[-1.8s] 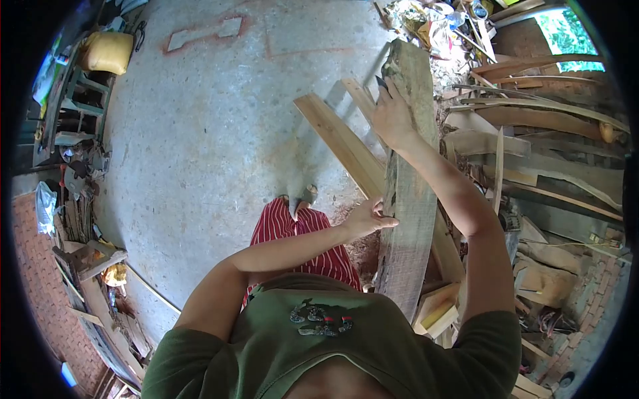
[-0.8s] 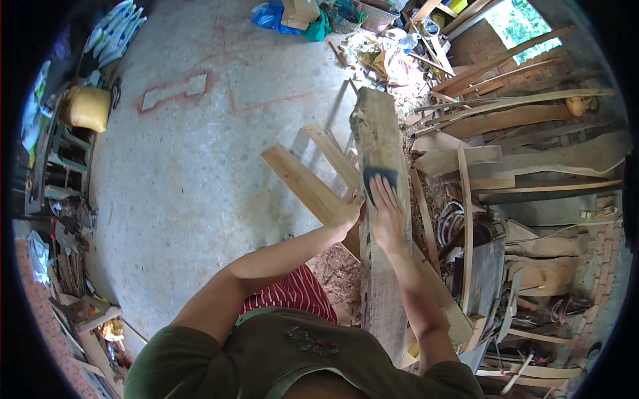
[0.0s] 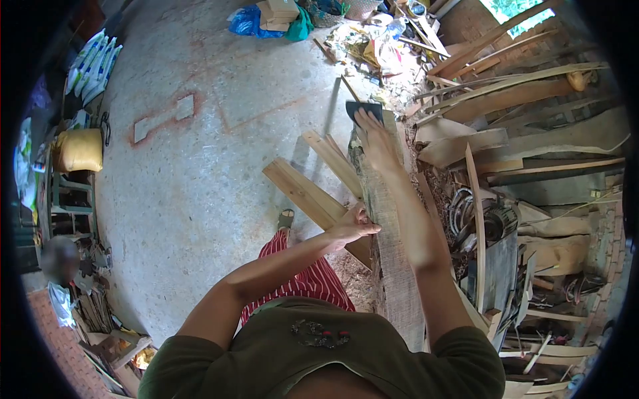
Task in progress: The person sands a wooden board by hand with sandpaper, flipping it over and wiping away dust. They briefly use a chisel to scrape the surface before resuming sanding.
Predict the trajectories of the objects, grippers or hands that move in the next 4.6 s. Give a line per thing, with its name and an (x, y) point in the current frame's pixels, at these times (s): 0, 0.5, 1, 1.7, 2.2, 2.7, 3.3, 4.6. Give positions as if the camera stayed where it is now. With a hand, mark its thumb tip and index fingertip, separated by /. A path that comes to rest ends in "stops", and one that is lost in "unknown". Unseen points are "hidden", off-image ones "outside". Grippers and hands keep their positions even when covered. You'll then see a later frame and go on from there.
dark sandpaper sheet: (364, 114) (381, 119) (395, 136) (396, 118) (387, 105) (377, 106) (378, 162) (422, 250)
long weathered wooden board: (394, 244) (394, 241) (395, 248) (387, 227) (391, 231) (396, 237) (411, 252) (396, 299)
left hand: (381, 229)/(372, 204) (380, 191)/(371, 174) (377, 194)/(369, 177) (377, 194)/(366, 179) (377, 193)/(367, 182) (377, 193)/(368, 182) (373, 196)/(368, 177) (413, 192)/(406, 188)
right hand: (362, 132)/(359, 115) (376, 139)/(376, 120) (386, 153)/(390, 134) (395, 120)/(398, 126) (385, 114)/(387, 109) (386, 115)/(379, 110) (374, 189)/(376, 163) (406, 269)/(424, 249)

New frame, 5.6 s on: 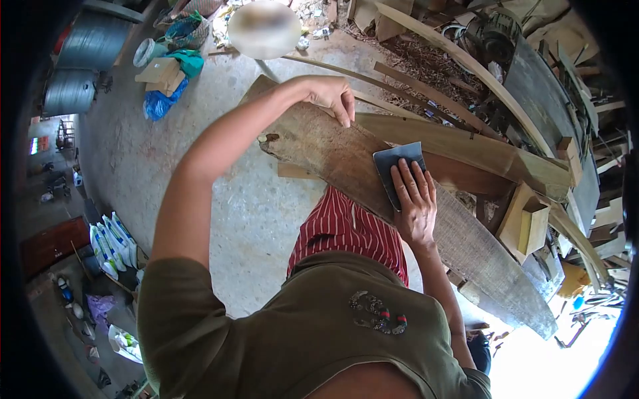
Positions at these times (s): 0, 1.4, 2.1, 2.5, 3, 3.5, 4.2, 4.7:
dark sandpaper sheet: (400, 171) (337, 111) (286, 105) (292, 94) (282, 136) (399, 156) (401, 153) (383, 208)
long weathered wooden board: (429, 211) (413, 204) (397, 185) (396, 184) (412, 199) (420, 206) (412, 201) (392, 192)
left hand: (346, 128)/(349, 122) (242, 94)/(247, 93) (241, 99)/(250, 91) (240, 100)/(252, 93) (239, 100)/(260, 92) (237, 100)/(253, 95) (233, 100)/(245, 98) (235, 101)/(245, 92)
right hand: (406, 197)/(397, 167) (355, 140)/(332, 111) (298, 130)/(278, 109) (291, 122)/(278, 96) (288, 168)/(270, 142) (395, 183)/(402, 152) (411, 177)/(407, 151) (386, 241)/(371, 214)

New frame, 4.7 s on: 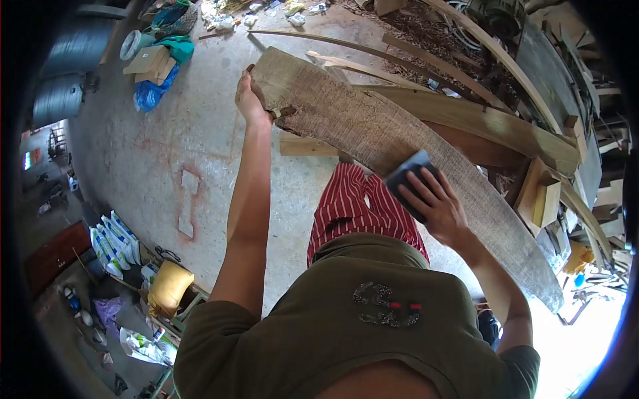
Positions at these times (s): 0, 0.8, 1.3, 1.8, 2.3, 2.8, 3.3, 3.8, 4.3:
dark sandpaper sheet: (412, 182) (448, 208) (491, 235) (472, 222) (474, 241) (416, 195) (446, 200) (409, 185) (324, 137)
long weathered wooden board: (424, 165) (469, 201) (489, 224) (483, 219) (465, 206) (462, 205) (476, 213) (454, 186) (407, 133)
left hand: (243, 73)/(254, 64) (279, 130)/(273, 126) (358, 140)/(352, 128) (361, 140)/(348, 131) (242, 88)/(223, 72) (279, 68)/(267, 52) (278, 68)/(266, 50) (268, 65)/(266, 49) (280, 54)/(263, 61)
right hand: (415, 215)/(401, 188) (440, 230)/(442, 206) (481, 252)/(492, 235) (468, 240)/(474, 221) (460, 227)/(482, 238) (406, 201)/(423, 195) (435, 222)/(447, 205) (420, 204)/(417, 184) (341, 156)/(320, 143)

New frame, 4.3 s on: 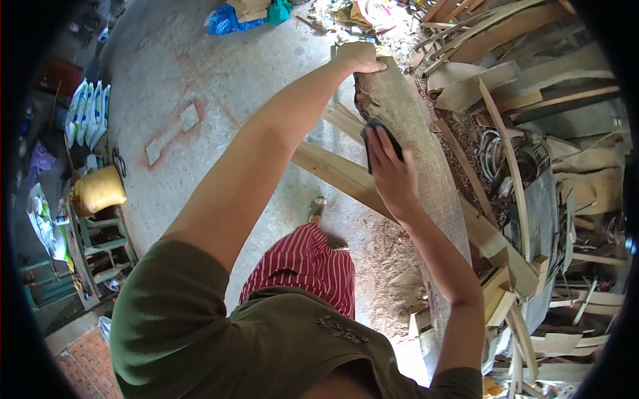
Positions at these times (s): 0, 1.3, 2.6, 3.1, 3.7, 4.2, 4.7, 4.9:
dark sandpaper sheet: (380, 141) (356, 75) (358, 79) (383, 79) (413, 106) (396, 78) stops
long weathered wooden board: (431, 185) (435, 188) (440, 201) (438, 211) (441, 204) (437, 186) (440, 194) (446, 203)
left hand: (386, 68)/(366, 62) (383, 111)/(387, 113) (382, 113)/(384, 116) (383, 113)/(385, 114) (356, 85)/(361, 89) (355, 85)/(360, 92) (361, 88)/(360, 88) (360, 85)/(359, 86)
right hand: (381, 164)/(375, 142) (352, 106)/(356, 109) (367, 100)/(358, 88) (384, 101)/(382, 84) (404, 129)/(408, 107) (391, 99)/(393, 79) (394, 103)/(399, 82) (385, 99)/(392, 78)

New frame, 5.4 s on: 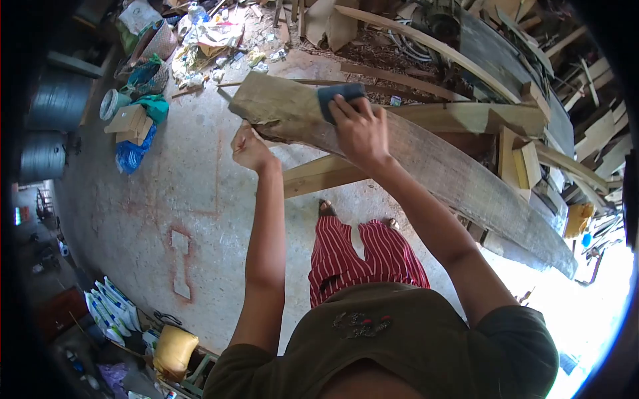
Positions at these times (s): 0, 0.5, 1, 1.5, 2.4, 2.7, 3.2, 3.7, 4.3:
dark sandpaper sheet: (341, 101) (437, 158) (505, 214) (539, 215) (429, 135) (390, 115) (357, 145) (355, 139) (519, 230)
long weathered wooden board: (429, 162) (474, 191) (486, 199) (503, 209) (473, 187) (470, 183) (444, 169) (438, 163) (521, 227)
left hand: (247, 125)/(249, 122) (287, 160)/(283, 156) (357, 153)/(346, 150) (367, 155)/(347, 155) (374, 168)/(359, 161) (372, 166)/(351, 164) (380, 174)/(361, 167) (408, 188)/(397, 179) (460, 214)/(451, 204)
right hand: (343, 128)/(336, 105) (434, 185)/(433, 161) (495, 233)/(501, 213) (529, 224)/(536, 213) (434, 162)/(423, 140) (398, 141)/(384, 119) (373, 170)/(353, 156) (372, 164)/(354, 150) (515, 251)/(519, 233)

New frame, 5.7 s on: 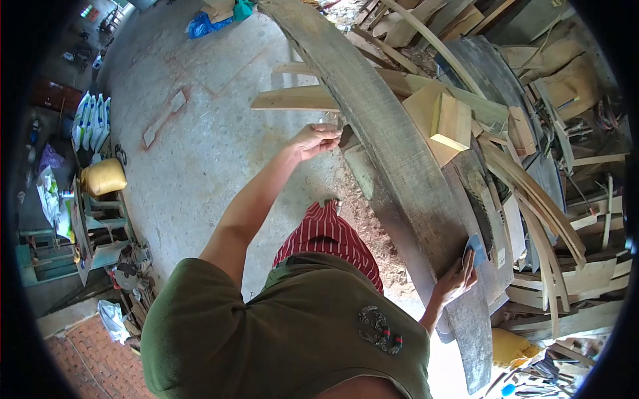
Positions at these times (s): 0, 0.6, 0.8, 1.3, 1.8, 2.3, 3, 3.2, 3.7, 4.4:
dark sandpaper sheet: (474, 251) (472, 245) (473, 245) (473, 246) (472, 246) (471, 245) (471, 245) (471, 244) (471, 241) (464, 229)
left hand: (336, 134)/(338, 133) (345, 115)/(348, 111) (343, 115)/(345, 113) (345, 118)/(344, 115) (347, 120)/(347, 118) (336, 116)/(339, 113) (345, 108)/(344, 111) (345, 108)/(344, 111) (330, 101)/(332, 100) (355, 104)/(347, 96)
right hand: (461, 260)/(470, 251) (458, 254)/(469, 244) (458, 253)/(470, 244) (458, 254)/(470, 245) (458, 254)/(470, 245) (457, 254)/(470, 245) (460, 252)/(472, 244) (458, 252)/(470, 245) (456, 254)/(469, 241) (447, 245)/(460, 231)

